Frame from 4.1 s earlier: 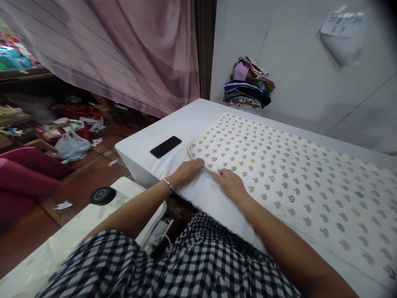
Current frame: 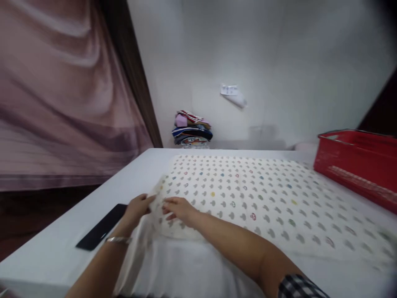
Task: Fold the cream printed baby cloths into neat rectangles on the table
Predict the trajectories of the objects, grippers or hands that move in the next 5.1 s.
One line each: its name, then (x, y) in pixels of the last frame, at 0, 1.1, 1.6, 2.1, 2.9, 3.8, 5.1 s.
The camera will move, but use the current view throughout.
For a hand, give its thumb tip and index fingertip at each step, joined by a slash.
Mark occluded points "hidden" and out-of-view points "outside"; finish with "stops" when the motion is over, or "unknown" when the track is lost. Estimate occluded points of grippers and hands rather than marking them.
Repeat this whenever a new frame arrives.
cream mushroom-print baby cloth: (254, 199) (237, 193) (235, 194) (282, 190) (290, 198) (291, 195) (296, 197)
right hand: (162, 206)/(161, 202) (160, 211)/(154, 207) unknown

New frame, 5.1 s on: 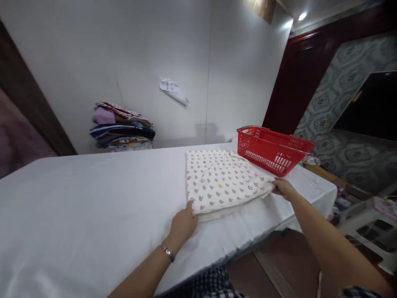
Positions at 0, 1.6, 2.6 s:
cream mushroom-print baby cloth: (223, 179) (150, 155) (159, 197)
left hand: (193, 215)/(192, 203) (87, 176)/(92, 170) (64, 289)/(82, 275)
right hand: (271, 182)/(272, 179) (201, 154)/(202, 153) (220, 207)/(220, 208)

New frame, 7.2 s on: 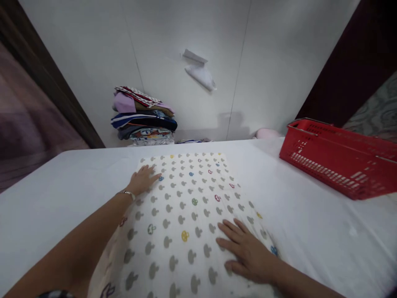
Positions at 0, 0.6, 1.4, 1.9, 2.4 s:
cream mushroom-print baby cloth: (186, 219) (186, 223) (191, 221) (183, 240) (177, 264)
left hand: (159, 175)/(155, 168) (152, 211)/(145, 200) unknown
right hand: (231, 268)/(218, 241) (236, 263)/(224, 236) (269, 240)/(267, 217) (270, 231)/(265, 205) (263, 223)/(254, 195)

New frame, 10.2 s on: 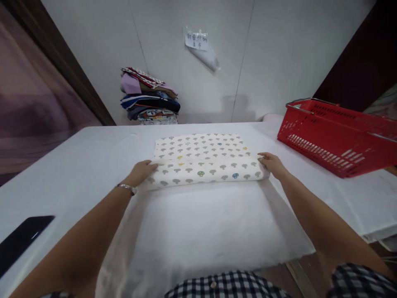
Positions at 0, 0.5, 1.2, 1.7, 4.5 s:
cream mushroom-print baby cloth: (205, 160) (204, 159) (203, 177) (203, 178) (204, 181)
left hand: (157, 164)/(155, 167) (155, 166)/(154, 166) (139, 227)/(143, 219) (137, 230)/(143, 219) unknown
right hand: (258, 159)/(257, 156) (257, 159)/(256, 156) (280, 207)/(274, 201) (279, 201)/(272, 197) (232, 134)/(234, 131)

